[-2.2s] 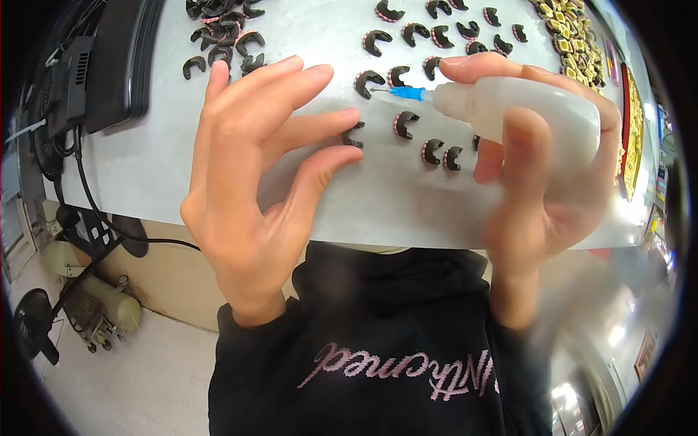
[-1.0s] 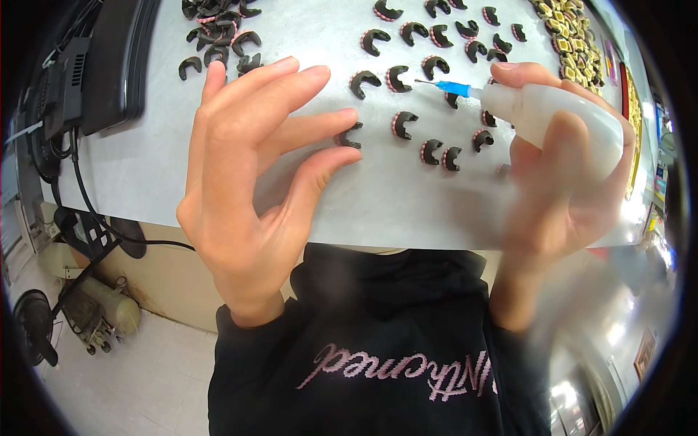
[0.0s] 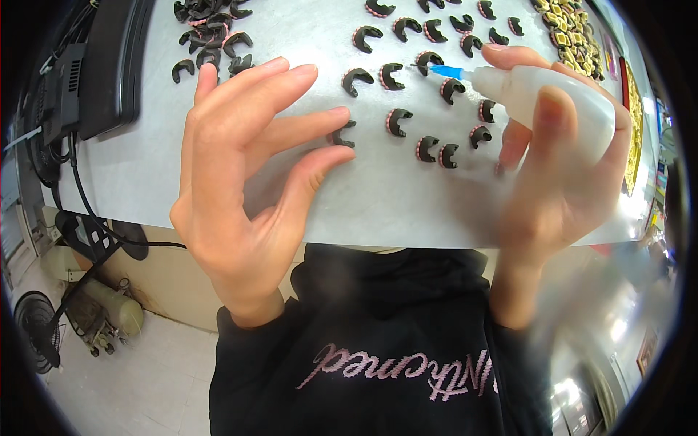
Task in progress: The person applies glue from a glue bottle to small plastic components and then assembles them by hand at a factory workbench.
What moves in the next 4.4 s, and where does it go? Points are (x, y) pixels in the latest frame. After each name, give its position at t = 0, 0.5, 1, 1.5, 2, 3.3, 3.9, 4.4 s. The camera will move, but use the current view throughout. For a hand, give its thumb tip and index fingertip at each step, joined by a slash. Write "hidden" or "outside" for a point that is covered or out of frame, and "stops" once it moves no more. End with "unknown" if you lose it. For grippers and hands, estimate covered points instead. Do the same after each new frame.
translucent glue bottle with blue needle tip: (545, 102) (556, 108) (566, 110) (598, 108) (582, 99) (585, 97) (593, 105) (596, 113)
right hand: (534, 49)/(543, 56) (580, 89)/(562, 75) (580, 52)/(565, 64) (610, 58)/(592, 68) (594, 44)/(578, 64) (597, 46)/(582, 61) (603, 62)/(595, 81) (609, 65)/(604, 87)

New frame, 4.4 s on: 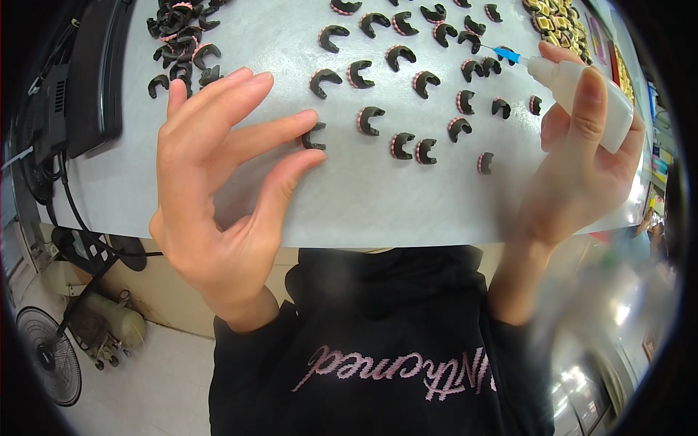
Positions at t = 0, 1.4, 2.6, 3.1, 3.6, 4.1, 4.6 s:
translucent glue bottle with blue needle tip: (581, 96) (582, 24) (580, 36) (593, 36) (591, 40) (589, 35) (593, 30)
left hand: (304, 143)/(254, 79) (285, 188)/(251, 148) (287, 191)/(248, 153) (282, 193)/(238, 158) (277, 190)/(235, 163) unknown

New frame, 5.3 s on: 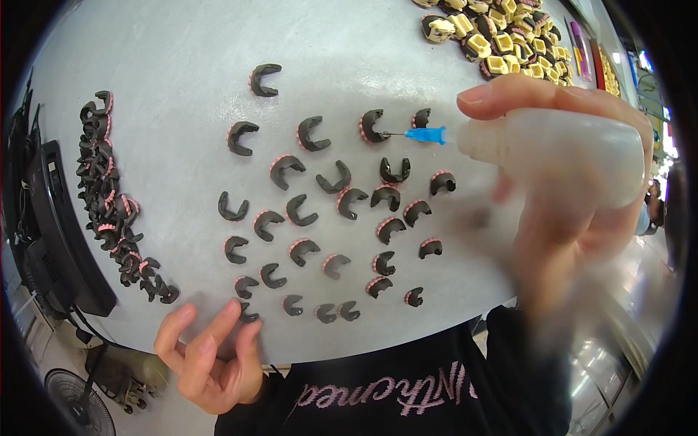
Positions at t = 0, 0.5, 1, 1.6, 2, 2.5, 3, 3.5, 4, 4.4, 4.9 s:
translucent glue bottle with blue needle tip: (556, 150) (560, 147) (560, 133) (519, 196) (516, 189) (546, 182) (553, 207) (490, 295) (492, 271) (480, 260) (470, 312)
right hand: (577, 113)/(545, 47) (578, 161)/(551, 68) (603, 120)/(556, 41) (576, 318)/(528, 115) (569, 229)/(535, 126) (559, 167)/(558, 84) (530, 119)/(542, 54) (490, 201)/(522, 95) (493, 260)/(534, 162) (501, 292)/(548, 207) (457, 300)/(503, 226)

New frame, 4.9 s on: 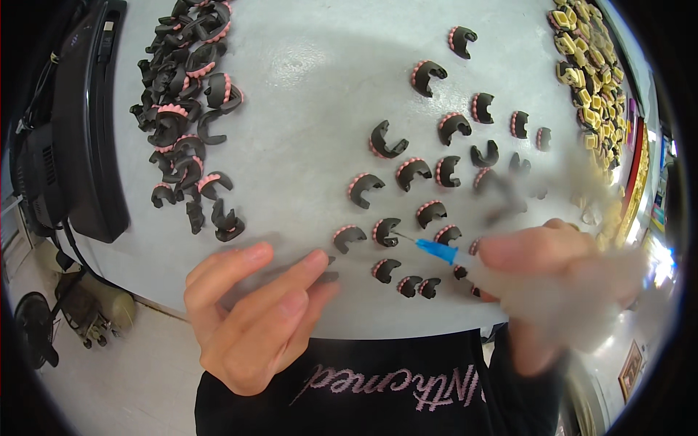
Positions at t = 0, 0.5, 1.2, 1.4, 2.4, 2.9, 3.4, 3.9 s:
translucent glue bottle with blue needle tip: (549, 294) (536, 272) (533, 266) (532, 271) (566, 247) (590, 241) (587, 230) (588, 224)
right hand: (536, 286)/(585, 229) (552, 246)/(522, 164) (507, 253)/(443, 197) (516, 250)/(454, 192) (558, 206)/(546, 181) (578, 222)/(566, 200) (583, 223)/(595, 177) (608, 235)/(627, 160)

